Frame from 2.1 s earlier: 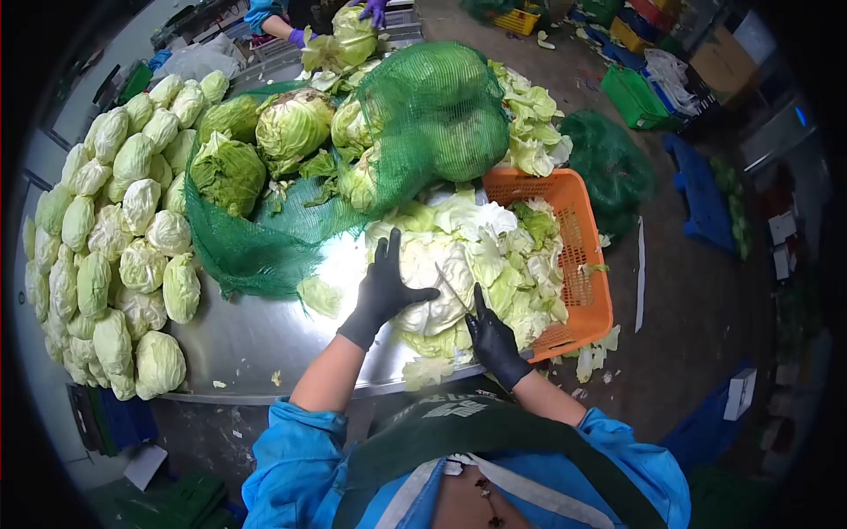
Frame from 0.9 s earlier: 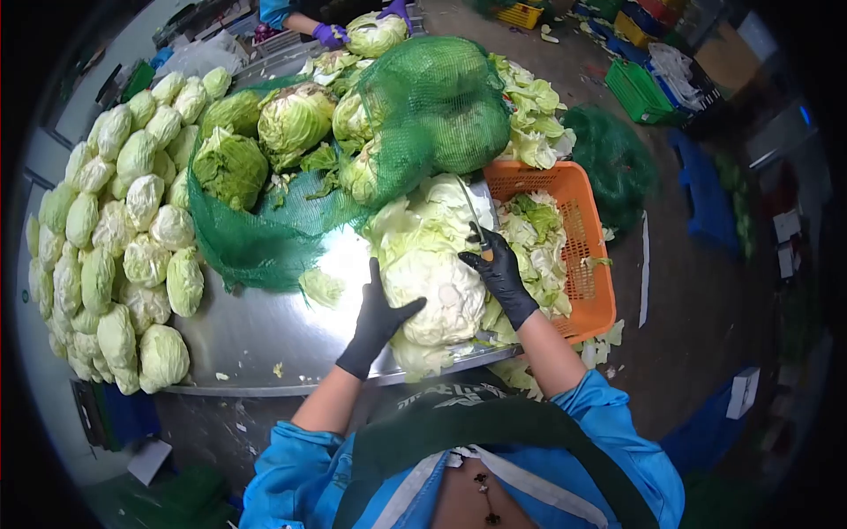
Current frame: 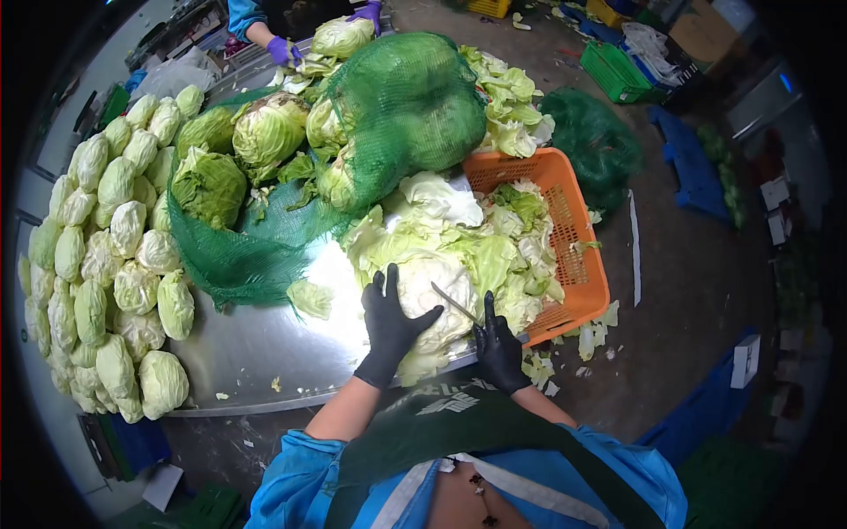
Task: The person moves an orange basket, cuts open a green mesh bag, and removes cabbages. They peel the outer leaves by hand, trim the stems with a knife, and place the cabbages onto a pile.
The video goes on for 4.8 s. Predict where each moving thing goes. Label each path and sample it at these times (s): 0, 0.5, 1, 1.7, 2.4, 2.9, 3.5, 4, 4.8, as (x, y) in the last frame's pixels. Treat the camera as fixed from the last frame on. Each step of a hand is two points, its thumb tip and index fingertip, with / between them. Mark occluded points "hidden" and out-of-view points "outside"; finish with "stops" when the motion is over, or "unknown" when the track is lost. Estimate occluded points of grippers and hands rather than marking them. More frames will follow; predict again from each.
knife with wooden handle: (462, 309) (490, 294) (450, 216) (464, 228) (404, 232) (359, 235) (449, 244) (452, 232) (461, 197)
large pale cabbage: (431, 302) (428, 305) (418, 281) (425, 274) (332, 300) (333, 308) (317, 337) (346, 303) (365, 329)
bunch of loose cabbage leaves: (476, 254) (476, 254) (476, 254) (476, 254) (417, 279) (445, 268) (438, 274) (528, 226) (527, 226)
left hand: (436, 313)/(393, 267) (422, 311)/(385, 262) (399, 312)/(363, 288) (444, 289)/(417, 238) (349, 307)/(298, 279) (338, 311)/(282, 289) (276, 349)/(302, 332) (285, 338)/(302, 305) (323, 353)/(313, 313)
right hand: (477, 331)/(492, 295) (475, 322)/(490, 291) (436, 253)/(449, 216) (463, 257)/(469, 251) (447, 276)/(459, 244) (349, 274)/(355, 253) (443, 286)/(448, 260) (483, 258)/(476, 247) (432, 249)/(427, 234)

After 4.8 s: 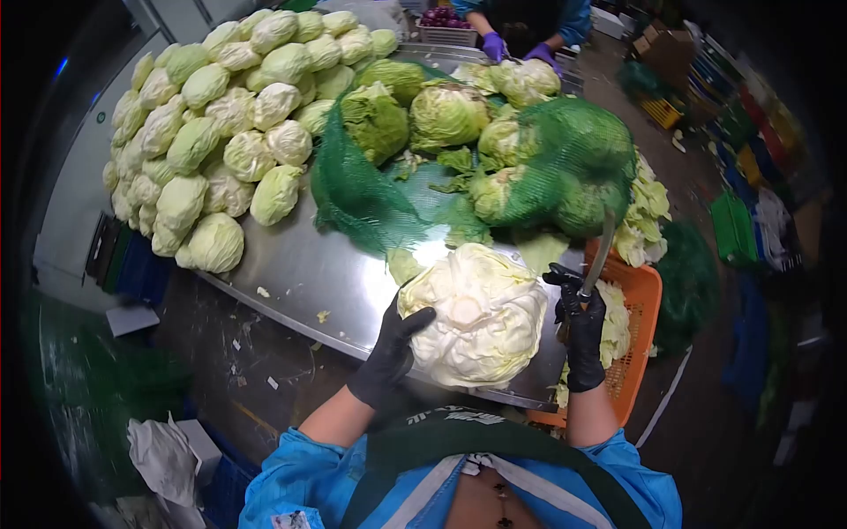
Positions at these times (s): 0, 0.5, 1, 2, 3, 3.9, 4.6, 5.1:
knife with wooden handle: (597, 264) (386, 201) (341, 209) (258, 177) (414, 213) (526, 159) (496, 333) (502, 301)
large pale cabbage: (472, 317) (269, 271) (137, 138) (141, 85) hidden hidden hidden hidden
green leafy cabbage: (499, 196) (499, 196) (499, 196) (499, 196) (499, 196) (478, 177) (450, 298) (470, 298)
left hand: (431, 313)/(432, 279) (241, 269)/(250, 248) (116, 164)/(119, 154) (129, 86)/(118, 88) (242, 131)/(269, 109) (458, 193)/(452, 179) (453, 304)/(448, 238) (493, 304)/(470, 251)
right hand: (555, 289)/(554, 276) (362, 239)/(363, 241) (327, 233)/(333, 238) (245, 192)/(254, 191) (376, 217)/(392, 214) (512, 167)/(532, 148) (478, 346)/(489, 340) (500, 328)/(503, 322)

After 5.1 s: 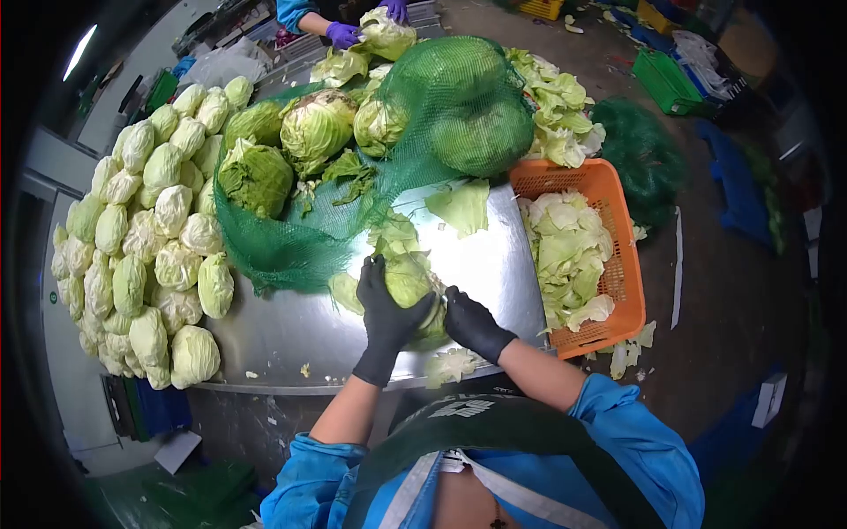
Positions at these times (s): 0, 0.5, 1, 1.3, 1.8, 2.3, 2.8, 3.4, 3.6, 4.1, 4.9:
knife with wooden handle: (438, 284) (451, 281) (464, 277) (471, 275) hidden hidden hidden (481, 292) (480, 292) stops
green leafy cabbage: (408, 296) (414, 294) (405, 309) (421, 297) (432, 300) (438, 288) (461, 299) (451, 296) (450, 301) (440, 305) (455, 290)
left hand: (426, 295)/(377, 258) (431, 296)/(386, 257) (362, 293)/(349, 278) (411, 310)/(377, 287) (431, 313)/(387, 266) (435, 312)/(398, 260) (459, 314)/(420, 266) (455, 307)/(411, 263) (453, 312)/(407, 272) (415, 327)/(408, 274) (461, 307)/(414, 256)
right hand: (449, 311)/(450, 303) (463, 325)/(467, 316) (551, 274)/(553, 264) (473, 298)/(472, 282) (464, 257)/(476, 239) (478, 296)/(491, 266) (496, 254)/(513, 232) (494, 310)/(508, 279) (512, 265)/(532, 242) (518, 269)/(530, 262) (490, 305)/(502, 270)

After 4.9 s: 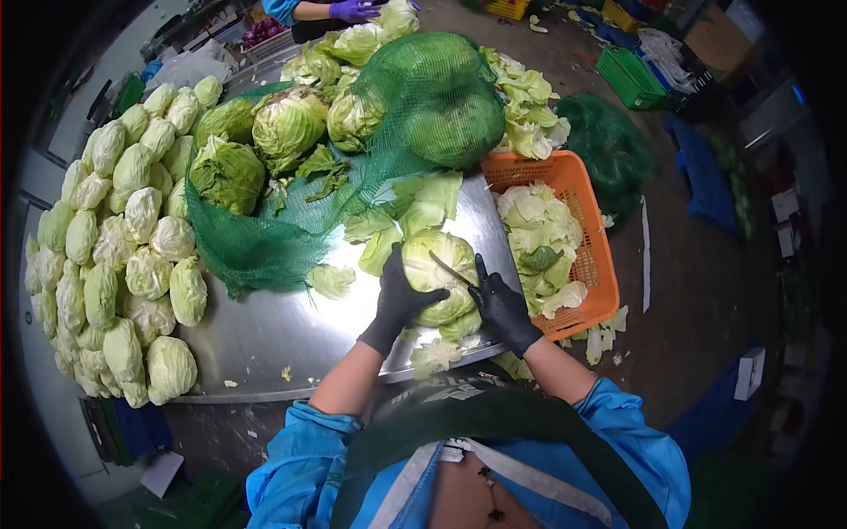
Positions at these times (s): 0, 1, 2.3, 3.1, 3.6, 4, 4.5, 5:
knife with wooden handle: (457, 275) (450, 280) (424, 220) (449, 260) (443, 297) (445, 304) hidden hidden
green leafy cabbage: (438, 276) (423, 271) (423, 273) (409, 297) stops
left hand: (445, 293)/(394, 246) (430, 292)/(379, 242) (427, 304)/(386, 249) (342, 253)/(332, 246) (401, 284)/(386, 269) stops
right hand: (473, 290)/(483, 254) (466, 301)/(472, 267) (451, 228)/(446, 216) (438, 302)/(442, 269) (454, 315)/(459, 283) (459, 326)/(463, 295) (477, 268)/(485, 236) (461, 306)/(468, 274)

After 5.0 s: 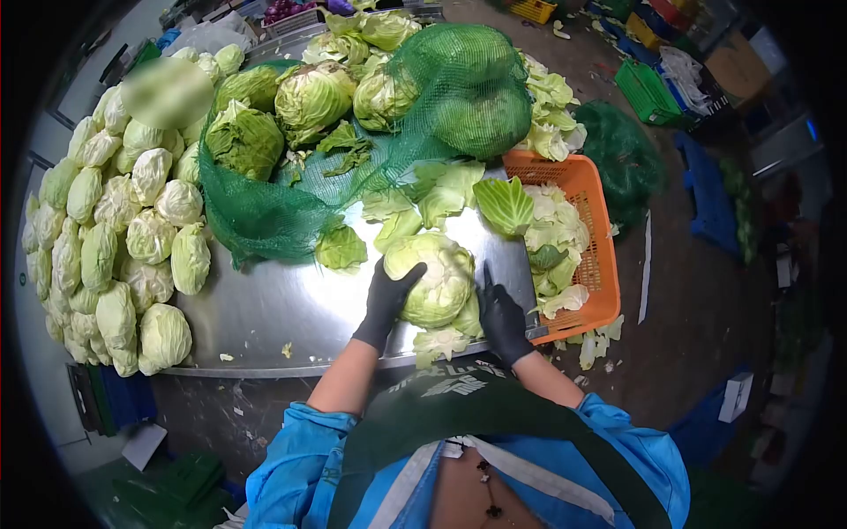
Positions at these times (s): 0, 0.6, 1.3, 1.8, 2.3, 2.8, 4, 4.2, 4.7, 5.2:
knife with wooden handle: hidden (478, 230) (446, 242) (502, 267) (471, 281) (444, 292) hidden hidden (458, 286) (495, 271)
green leafy cabbage: (429, 279) (434, 290) (412, 308) (424, 302) (414, 289) (415, 287) (418, 300) (421, 299) (426, 320) (438, 275)
large light green cabbage leaf: hidden hidden hidden hidden hidden hidden (459, 244) (490, 225) stops
left hand: (422, 266)/(407, 256) (420, 299)/(392, 266) (388, 285)/(399, 254) (398, 315)/(395, 286) (406, 286)/(387, 251) (409, 277)/(393, 253) (408, 328)/(386, 267) (414, 321)/(395, 269) (347, 259)/(338, 243) (425, 297)/(410, 266)
right hand: (476, 293)/(487, 262) (474, 251)/(484, 246) (436, 295)/(441, 242) (478, 289)/(473, 276) (475, 290)/(478, 271) (462, 312)/(466, 276) (477, 221)/(492, 205) (451, 301)/(455, 248) (454, 333)/(454, 284) (465, 292)/(469, 288)

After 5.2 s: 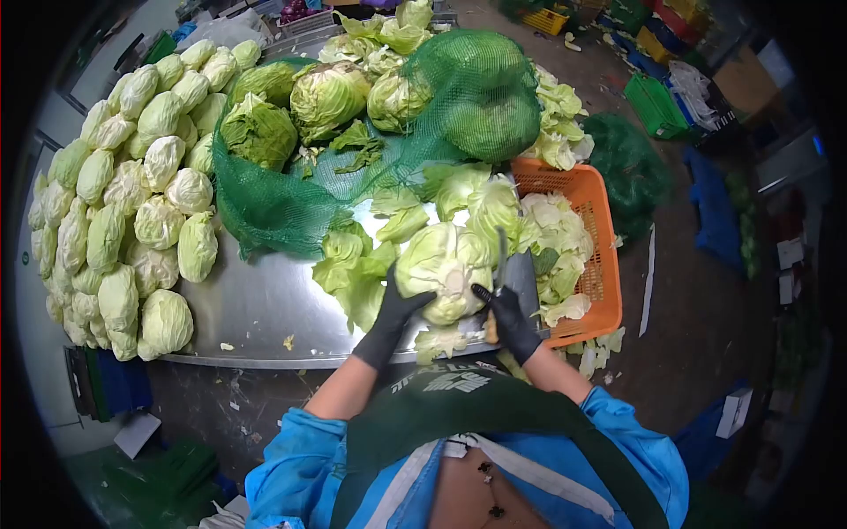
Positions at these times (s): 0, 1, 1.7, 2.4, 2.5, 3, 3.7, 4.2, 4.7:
knife with wooden handle: (500, 271) (451, 271) (451, 235) (514, 211) (524, 208) (502, 249) (498, 260) (505, 259) (507, 270)
green leafy cabbage: (443, 272) (420, 276) (428, 292) (418, 273) (417, 268) (446, 297) (450, 314) (452, 323) (458, 308)
left hand: (431, 292)/(417, 262) (404, 270)/(405, 259) (417, 293)/(414, 273) (373, 293)/(386, 267) (382, 294)/(389, 262) (427, 263)/(434, 236) (431, 270)/(446, 248) (410, 236)/(407, 233) (443, 304)/(438, 272)
right hand: (470, 290)/(474, 287) (463, 286)/(469, 288) (462, 256)/(470, 227) (499, 232)/(512, 207) (487, 256)/(502, 205) (478, 301)/(474, 262) (495, 317)/(474, 277) (494, 338)/(475, 281) (488, 320)/(478, 282)

